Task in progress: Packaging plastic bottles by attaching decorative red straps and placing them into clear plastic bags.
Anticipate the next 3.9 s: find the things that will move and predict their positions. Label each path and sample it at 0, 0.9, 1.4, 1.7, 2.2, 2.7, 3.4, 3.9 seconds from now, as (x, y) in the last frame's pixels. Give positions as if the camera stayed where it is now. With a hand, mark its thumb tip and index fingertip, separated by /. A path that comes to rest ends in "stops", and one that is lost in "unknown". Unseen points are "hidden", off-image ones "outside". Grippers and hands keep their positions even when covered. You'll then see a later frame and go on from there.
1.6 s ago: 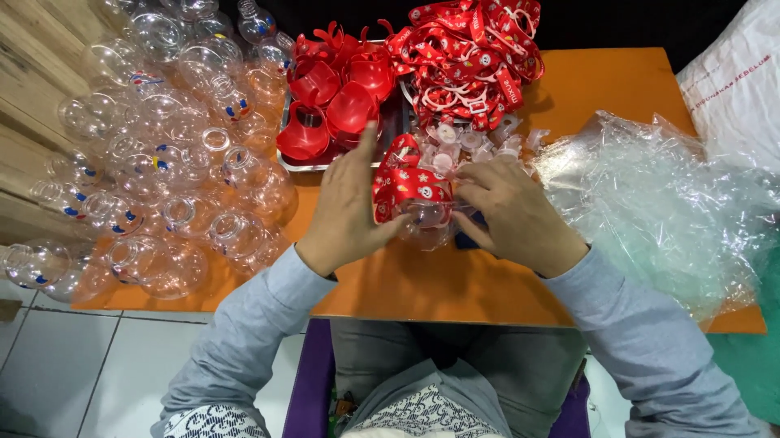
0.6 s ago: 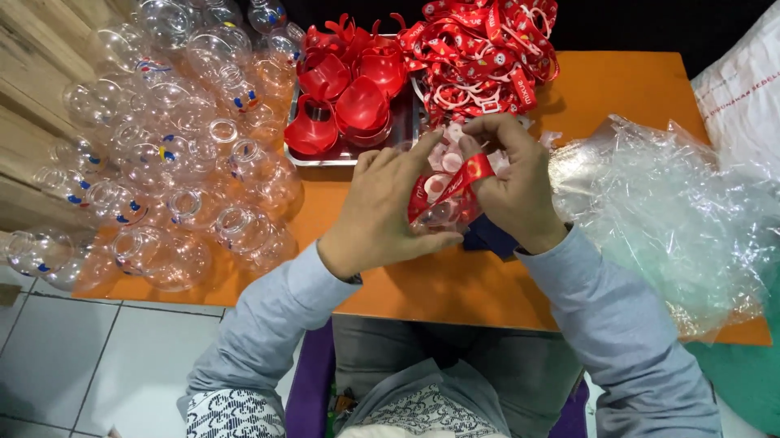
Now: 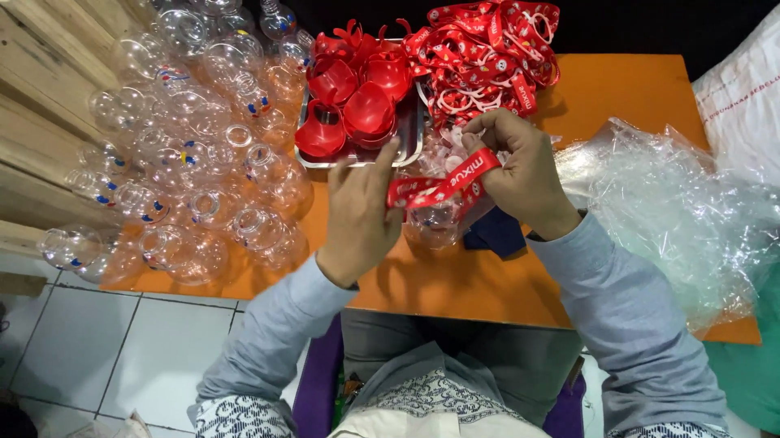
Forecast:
red patterned strap: (453, 181) (436, 90) (428, 89) (438, 80) (458, 89) (465, 87) (451, 87) (466, 75)
clear plastic bottle in a clear bag: (434, 221) (440, 208) (439, 210) (433, 206) (438, 207) (436, 207) (425, 184) (425, 184)
left hand: (384, 207)/(390, 144) (420, 225)/(428, 197) (423, 207)/(417, 204) (403, 193)/(397, 210) (423, 195)/(393, 153) (397, 173)/(394, 174) (404, 97)/(419, 68) (434, 118)/(450, 70)
right hand: (467, 139)/(463, 136) (412, 94)/(420, 115) (405, 102)/(434, 125) (416, 99)/(413, 74) (448, 67)/(440, 23) (457, 68)/(449, 16) (493, 84)/(463, 33) (478, 61)/(465, 46)

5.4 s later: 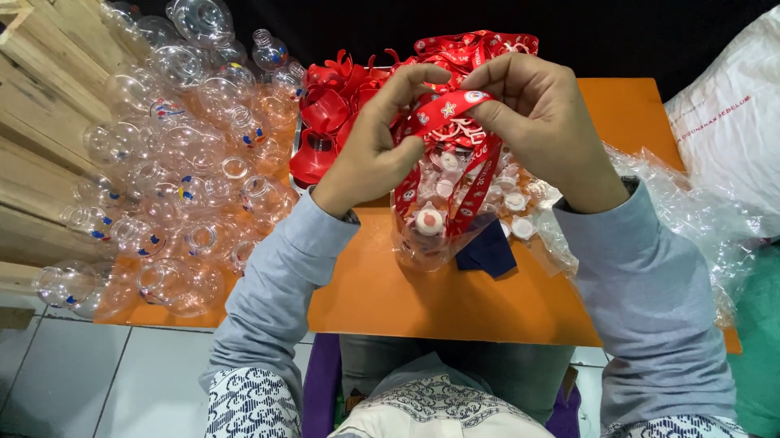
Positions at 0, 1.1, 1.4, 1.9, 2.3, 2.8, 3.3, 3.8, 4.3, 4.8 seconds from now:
red patterned strap: (448, 112) (440, 105) (444, 107) (442, 116) (447, 115) (436, 119) (416, 111) (449, 110) (439, 153) (448, 155)
left hand: (413, 139)/(448, 80) (423, 94)/(441, 44) (422, 134)/(443, 102) (416, 139)/(435, 95) (429, 126)/(438, 112) (432, 125)/(411, 120) (399, 91)/(402, 89) (430, 105)/(438, 108) (447, 100)/(473, 59) (455, 203)/(441, 142)
right hand: (467, 103)/(462, 90) (449, 129)/(442, 92) (453, 117)/(461, 105) (460, 130)/(461, 107) (471, 117)/(464, 80) (473, 150)/(465, 115) (462, 190)/(448, 179) (476, 122)/(468, 136) (432, 116)/(426, 115) (450, 110)/(443, 119)

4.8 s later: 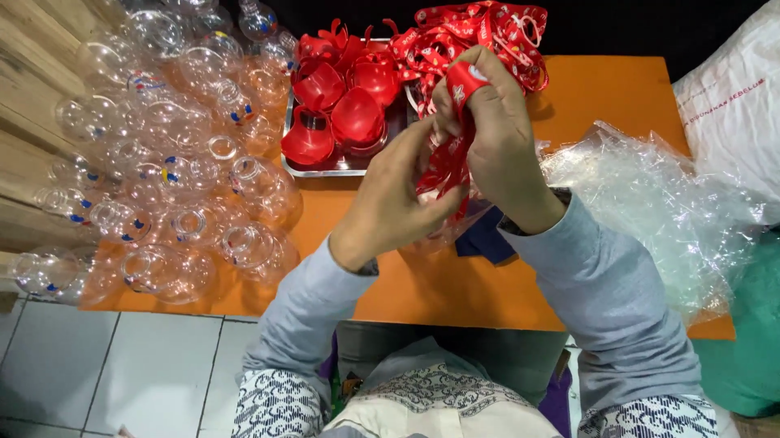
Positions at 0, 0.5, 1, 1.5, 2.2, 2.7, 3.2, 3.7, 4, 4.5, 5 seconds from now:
red patterned strap: (453, 134) (454, 131) (490, 167) (520, 162) (441, 167) (455, 190) (452, 169) (455, 183) (447, 181) (426, 179) (428, 175)
clear plastic bottle in a clear bag: (434, 229) (434, 229) (434, 229) (434, 229) (434, 229) (434, 229) (434, 229) (434, 229) (434, 229) (424, 217) (421, 212)
left hand: (459, 186)/(445, 119) (464, 178)/(449, 161) (442, 181)/(450, 171) (444, 190)/(455, 171) (442, 198)/(424, 99) (437, 201)/(465, 145) (449, 200)/(475, 158) (441, 189)/(446, 171) (440, 193)/(446, 137) (435, 214)/(423, 159) (419, 195)/(423, 165)
right hand: (459, 82)/(451, 93) (460, 106)/(434, 87) (533, 149)/(510, 133) (605, 134)/(568, 145) (450, 167)/(440, 160) (449, 167)/(455, 168) (464, 166)/(459, 144) (444, 195)/(452, 169) (446, 192)/(449, 174) (441, 184)/(439, 175) (444, 172)/(447, 173)

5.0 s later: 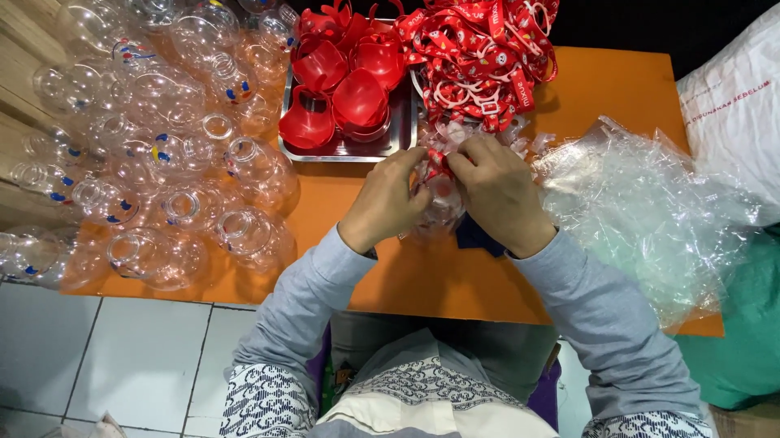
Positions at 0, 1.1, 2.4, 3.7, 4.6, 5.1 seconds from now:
red patterned strap: (434, 165) (434, 176) (429, 179) (439, 188) (437, 189) (446, 188)
left hand: (425, 186)/(429, 155) (427, 194)/(441, 155) (423, 176)/(429, 161) (414, 198)/(406, 186) (401, 180)/(406, 172) (422, 214)/(427, 187)
right hand: (451, 164)/(454, 164) (450, 181)/(440, 171) (412, 203)/(418, 196) (417, 189)/(442, 164) (473, 224)/(464, 198) (466, 234)/(464, 202)

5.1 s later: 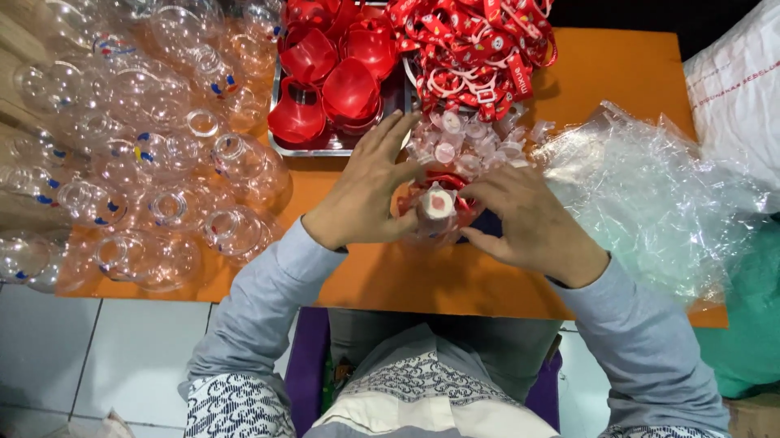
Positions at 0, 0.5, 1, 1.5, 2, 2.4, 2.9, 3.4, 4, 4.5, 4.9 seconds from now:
red patterned strap: (439, 184) (435, 184) (429, 188) (425, 194) (437, 187) (456, 189) (458, 188) (466, 198) (515, 157) outside outside
clear plastic bottle in a clear bag: (435, 212) (435, 213) (438, 212) (437, 217) (435, 218) (448, 214) (449, 212) (461, 223) (504, 191) (689, 2) (728, 2)
left hand: (414, 212)/(419, 183) (448, 238)/(393, 113) (450, 243)/(391, 149) (446, 248)/(390, 150) (433, 239)/(420, 152) (416, 205)/(409, 203) (409, 193)/(409, 194) (434, 247)/(426, 164) (492, 224)/(491, 167) (682, 41)/outside (706, 35)/outside
right hand: (461, 232)/(459, 198) (454, 187)/(449, 178) (448, 183)/(440, 183) (436, 184)/(434, 190) (468, 190)/(442, 169) (495, 212)/(509, 213) (498, 204)/(502, 205) (496, 220)/(522, 163) (520, 212)/(543, 158) (693, 76)/(701, 36) (693, 71)/(708, 31)

